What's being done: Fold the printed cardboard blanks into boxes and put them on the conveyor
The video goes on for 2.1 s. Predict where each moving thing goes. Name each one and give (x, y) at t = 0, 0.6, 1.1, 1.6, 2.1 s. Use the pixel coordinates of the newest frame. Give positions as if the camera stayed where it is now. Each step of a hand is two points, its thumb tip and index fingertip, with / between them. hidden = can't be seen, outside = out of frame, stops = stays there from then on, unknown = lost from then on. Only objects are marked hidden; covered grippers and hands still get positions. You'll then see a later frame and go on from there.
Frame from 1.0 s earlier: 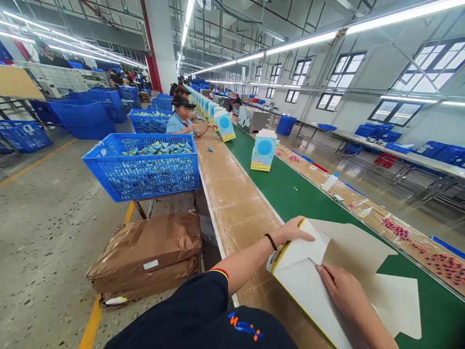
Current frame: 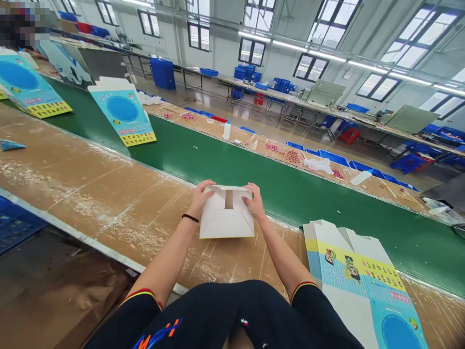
right hand: (243, 199)/(241, 189) (232, 207)/(236, 184) (232, 204)/(239, 180) (243, 192)/(248, 185) unknown

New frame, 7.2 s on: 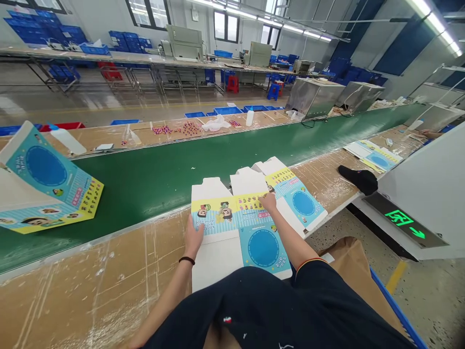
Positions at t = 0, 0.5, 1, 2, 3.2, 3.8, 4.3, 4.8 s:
blue and yellow printed cardboard box: (236, 233) (231, 232) (206, 228) (93, 296) (167, 225) (126, 201) (152, 268) (157, 273)
left hand: (202, 225)/(193, 212) (194, 229)/(186, 220) (139, 219)/(131, 225) outside/(21, 265) (142, 221)/(113, 212) (65, 198)/(30, 176) (106, 246)/(99, 238) (115, 270)/(109, 250)
right hand: (260, 198)/(262, 195) (258, 191)/(263, 191) (228, 185)/(228, 185) (161, 221)/(147, 189) (166, 229)/(154, 229) (165, 176)/(175, 182) unknown

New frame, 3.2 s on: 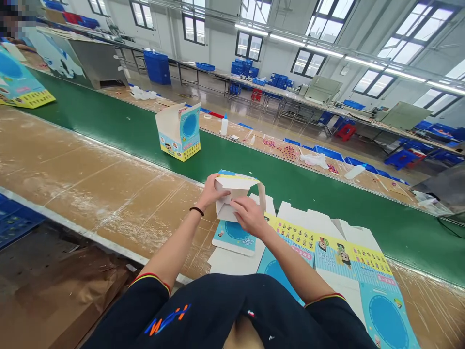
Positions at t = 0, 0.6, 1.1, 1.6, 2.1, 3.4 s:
blue and yellow printed cardboard box: (238, 208) (241, 177) (220, 229) (219, 235) (220, 241) (212, 244)
left hand: (228, 193)/(220, 176) (227, 157)/(220, 138) (219, 194)/(212, 186) (210, 211)/(210, 196) (206, 205)/(206, 207) (206, 211)/(203, 201)
right hand: (238, 211)/(232, 204) (272, 178)/(274, 186) unknown

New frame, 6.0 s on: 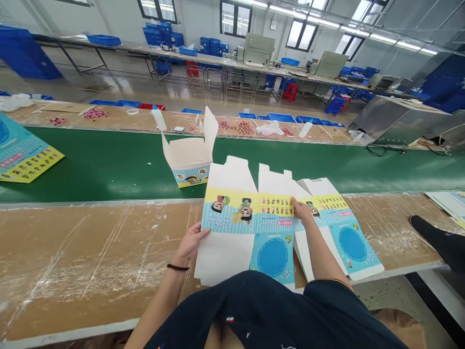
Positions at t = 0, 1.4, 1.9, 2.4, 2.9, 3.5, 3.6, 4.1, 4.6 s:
blue and yellow printed cardboard box: (248, 223) hidden (196, 242) (212, 222) (215, 206) (214, 204) stops
right hand: (289, 196)/(290, 205) (213, 203)/(193, 184) (205, 233)/(208, 238) (210, 226)/(210, 224) (234, 179)/(238, 166) (224, 188)/(223, 173) (226, 185)/(223, 180) (216, 196)/(216, 172) (216, 186)/(228, 167)

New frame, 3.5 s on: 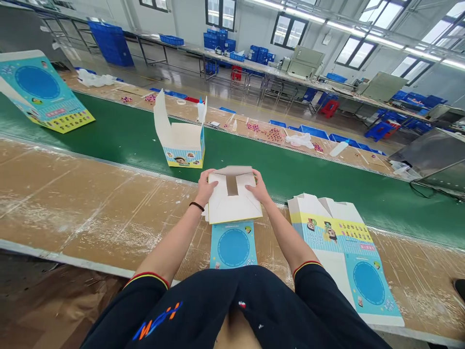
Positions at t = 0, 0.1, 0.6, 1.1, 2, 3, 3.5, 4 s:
blue and yellow printed cardboard box: (233, 197) (233, 198) (232, 196) (231, 196) (230, 198) (236, 198) (236, 198) (234, 211)
left hand: (216, 182)/(216, 172) (214, 181)/(218, 177) (229, 195)/(223, 174) (225, 184)/(210, 168) (222, 190)/(210, 170) (225, 188)/(215, 169) (224, 187)/(214, 167) (209, 195)/(204, 177)
right hand: (244, 186)/(246, 172) (247, 183)/(244, 178) (234, 191)/(240, 168) (237, 181)/(251, 166) (238, 190)/(250, 179) unknown

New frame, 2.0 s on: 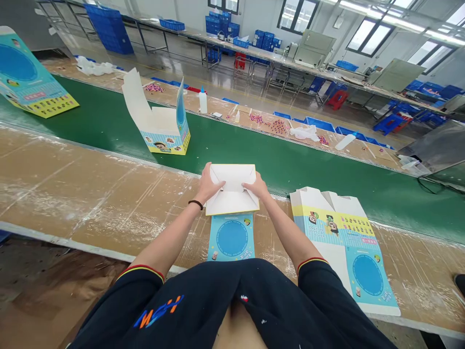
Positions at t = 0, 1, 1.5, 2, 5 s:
blue and yellow printed cardboard box: (232, 191) (238, 191) (238, 191) (236, 204) (221, 147)
left hand: (224, 182)/(212, 162) (227, 181)/(217, 161) (225, 180)/(216, 160) (211, 188)/(206, 170) unknown

